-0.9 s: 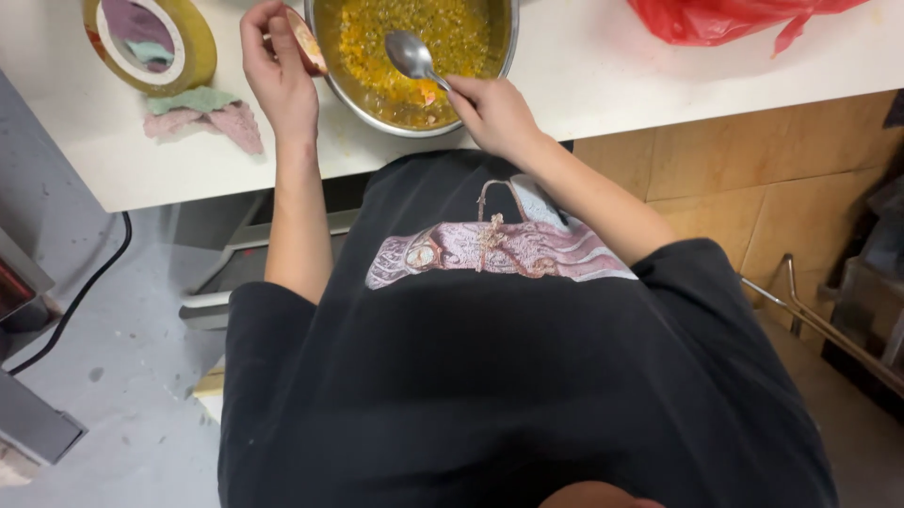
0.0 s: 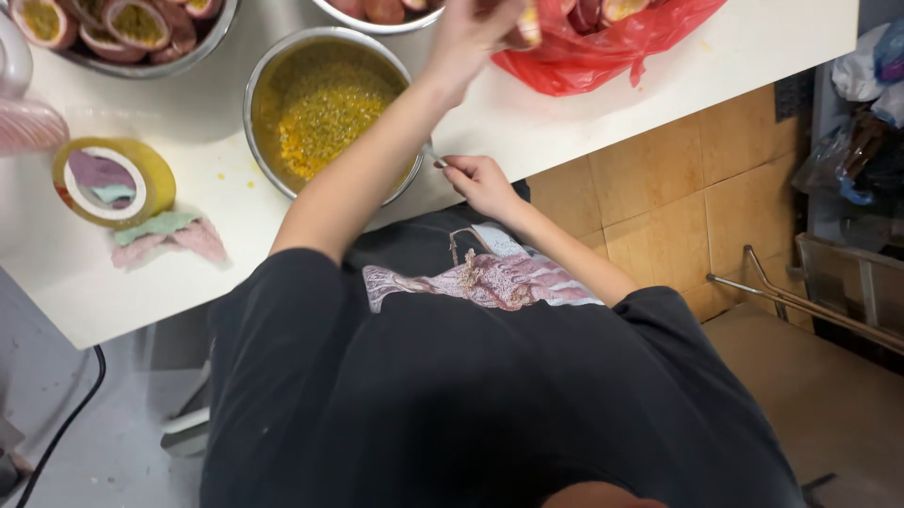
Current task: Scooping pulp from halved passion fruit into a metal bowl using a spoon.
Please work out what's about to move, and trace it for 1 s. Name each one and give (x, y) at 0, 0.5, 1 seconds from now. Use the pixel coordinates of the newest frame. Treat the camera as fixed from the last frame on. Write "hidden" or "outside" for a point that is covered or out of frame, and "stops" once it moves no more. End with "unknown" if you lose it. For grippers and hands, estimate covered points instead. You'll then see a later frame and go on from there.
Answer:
metal spoon: (435, 159) (430, 139) (427, 127)
passion fruit half shell: (527, 24) outside outside

